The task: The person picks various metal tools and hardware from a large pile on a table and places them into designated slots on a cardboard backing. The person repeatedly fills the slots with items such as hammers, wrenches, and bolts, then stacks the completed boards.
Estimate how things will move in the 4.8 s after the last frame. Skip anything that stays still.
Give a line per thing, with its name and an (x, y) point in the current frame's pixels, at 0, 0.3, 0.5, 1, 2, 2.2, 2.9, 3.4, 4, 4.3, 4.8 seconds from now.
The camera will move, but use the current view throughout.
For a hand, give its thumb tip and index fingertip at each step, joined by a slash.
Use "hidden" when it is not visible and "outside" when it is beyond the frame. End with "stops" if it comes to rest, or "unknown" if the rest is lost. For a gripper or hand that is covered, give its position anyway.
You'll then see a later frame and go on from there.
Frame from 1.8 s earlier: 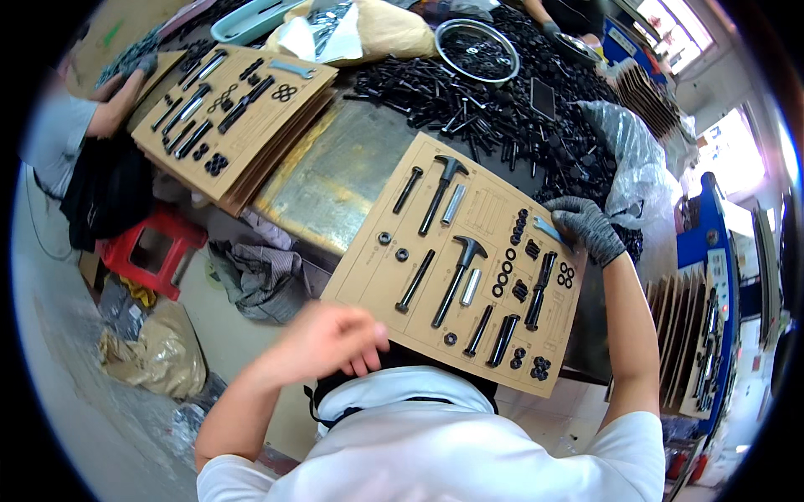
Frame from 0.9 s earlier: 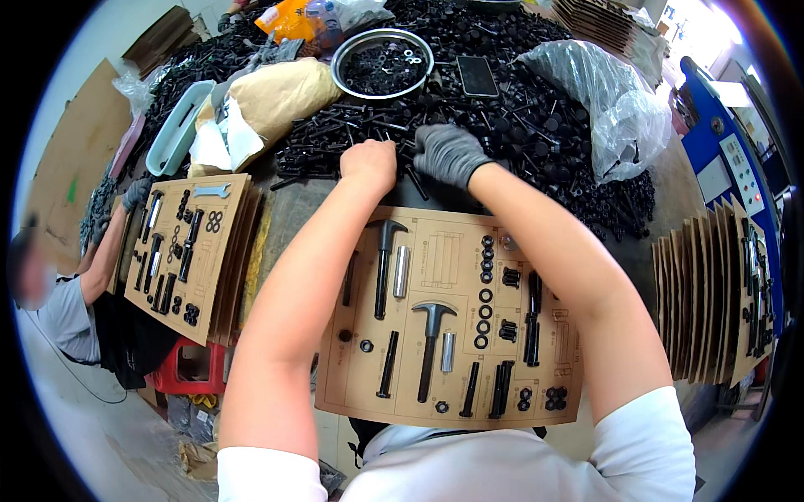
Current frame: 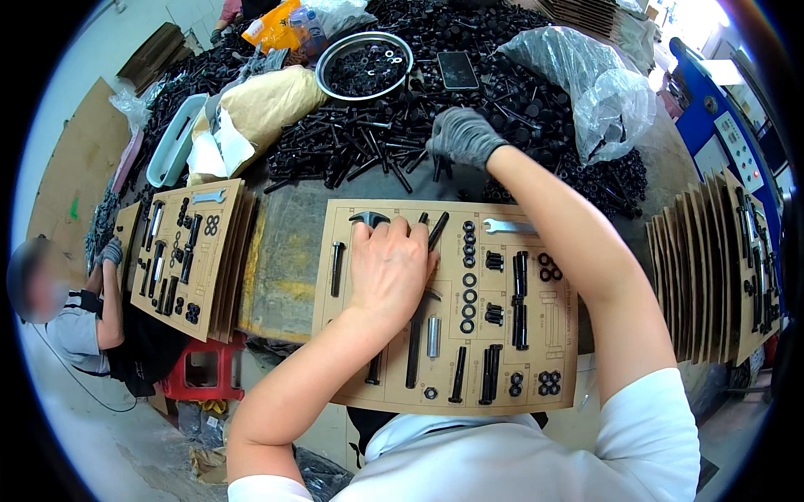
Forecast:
pair of black bolts: (430, 231) (425, 240) (424, 242) (428, 242) (415, 246) (416, 243) (414, 238) stops
pair of black bolts: (442, 166) (448, 213) (440, 227) (448, 231) (428, 244) stops
black round-headed bolt: hidden hidden hidden hidden hidden hidden (508, 111) (540, 307) (540, 317) (544, 315) (542, 311)
black round-headed bolt: hidden hidden hidden hidden hidden hidden (565, 178) (553, 315) (550, 325) stops
left hand: (426, 255)/(413, 246) (422, 266)/(413, 254) (414, 272)/(413, 258) (419, 268)/(429, 186) (418, 272)/(434, 183) (422, 271)/(437, 181) (493, 121)/(498, 109) (562, 286)/(558, 274) (560, 297)/(555, 291) (566, 291)/(560, 284) (562, 293)/(562, 278)
right hand: (428, 148)/(439, 139) (436, 193)/(437, 179) (431, 207)/(435, 193) (454, 217)/(442, 192) (443, 232)/(442, 204) (443, 231)/(442, 204) (577, 196)/(583, 180) (571, 348)/(575, 338) (573, 357)/(574, 342) (576, 353)/(577, 339) (575, 349)/(578, 338)

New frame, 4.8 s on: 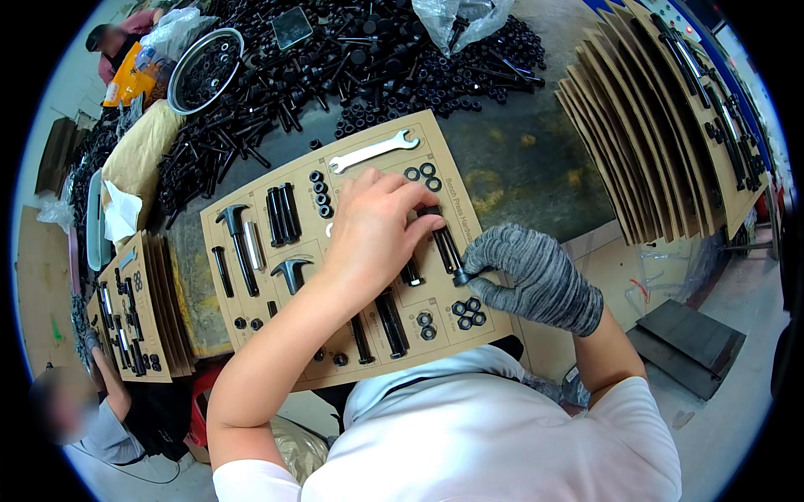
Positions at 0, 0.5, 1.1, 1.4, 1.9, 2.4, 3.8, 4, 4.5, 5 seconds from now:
cardboard hardware board: (127, 307) (127, 307) (127, 307) (127, 307) (130, 327) (133, 344) (145, 300) (173, 281) (289, 249) (354, 255)
left hand: (432, 221)/(426, 203) (396, 180)/(391, 172) (387, 166)/(380, 151) (371, 151)/(367, 144) (193, 192)/(181, 164) (146, 399)/(146, 396) (110, 369)/(99, 341) (114, 321)/(108, 284) (174, 209)/(201, 161) (255, 186)/(294, 151)
right hand: (475, 287)/(474, 271) (466, 208)/(465, 192) (438, 176)/(439, 164) (452, 161)/(447, 147) (430, 151)/(422, 137) (116, 281)/(116, 272) (122, 285)/(129, 283) (190, 349)/(198, 329) (310, 402)/(312, 392) (350, 399)/(346, 427)

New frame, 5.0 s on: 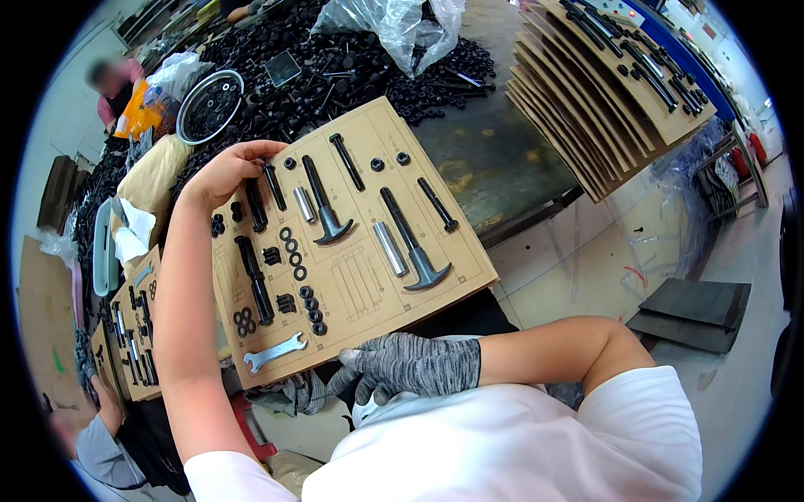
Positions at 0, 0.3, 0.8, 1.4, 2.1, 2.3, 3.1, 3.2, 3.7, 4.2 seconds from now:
cardboard hardware board: (342, 241) (339, 240) (338, 257) stops
pair of black bolts: hidden hidden hidden hidden hidden hidden hidden hidden (276, 135) (246, 125)
pair of black bolts: hidden hidden hidden hidden hidden hidden (312, 96) (324, 111) (310, 93) (291, 68)
left hand: (256, 176)/(287, 149) (260, 175)/(291, 149) (254, 168)/(277, 145) (259, 248)/(263, 227) (262, 128)/(266, 113) (289, 117)/(292, 105) (284, 92)/(281, 98) (283, 83)/(279, 90) (259, 136)/(270, 126) (232, 147)/(225, 146)
right hand: (339, 353)/(338, 391) (340, 352)/(336, 385) (367, 368)/(344, 357) (437, 243)/(411, 164) (339, 81)/(329, 70) (337, 88)/(328, 76) (301, 78)/(319, 82) (307, 98)/(324, 92) (325, 104)/(331, 98) (300, 69)/(307, 61)

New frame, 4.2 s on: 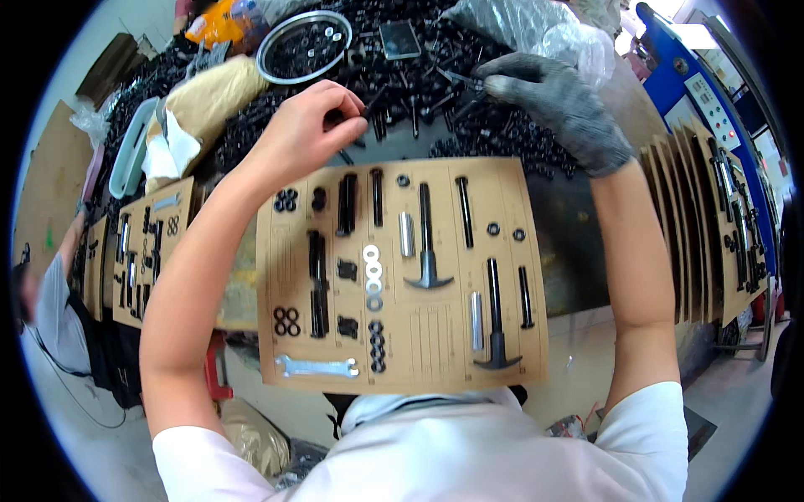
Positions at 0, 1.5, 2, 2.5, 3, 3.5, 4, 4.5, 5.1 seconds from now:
pair of black bolts: (368, 107) (422, 345) (424, 342) (427, 351) stops
pair of black bolts: (460, 79) (439, 346) (437, 341) (442, 349) stops
black round-headed bolt: hidden hidden hidden hidden hidden (272, 251) (286, 285) stops
black round-headed bolt: hidden hidden hidden hidden hidden (353, 49) (266, 257) (284, 259) (286, 265)
left hand: (355, 135)/(345, 129) (419, 393)/(419, 329) (429, 387)/(423, 310) (255, 219)/(247, 190) (347, 97)/(356, 91) (256, 281)/(236, 269) (280, 321)/(255, 314) (284, 318)/(256, 308) (235, 329)/(216, 317)
right hand: (483, 96)/(484, 84) (451, 348)/(439, 320) (451, 344)/(434, 312) (429, 229)/(425, 216) (396, 90)/(391, 78) (344, 81)/(356, 69) (261, 255)/(248, 243) (287, 245)/(259, 255) (292, 208)/(269, 204)

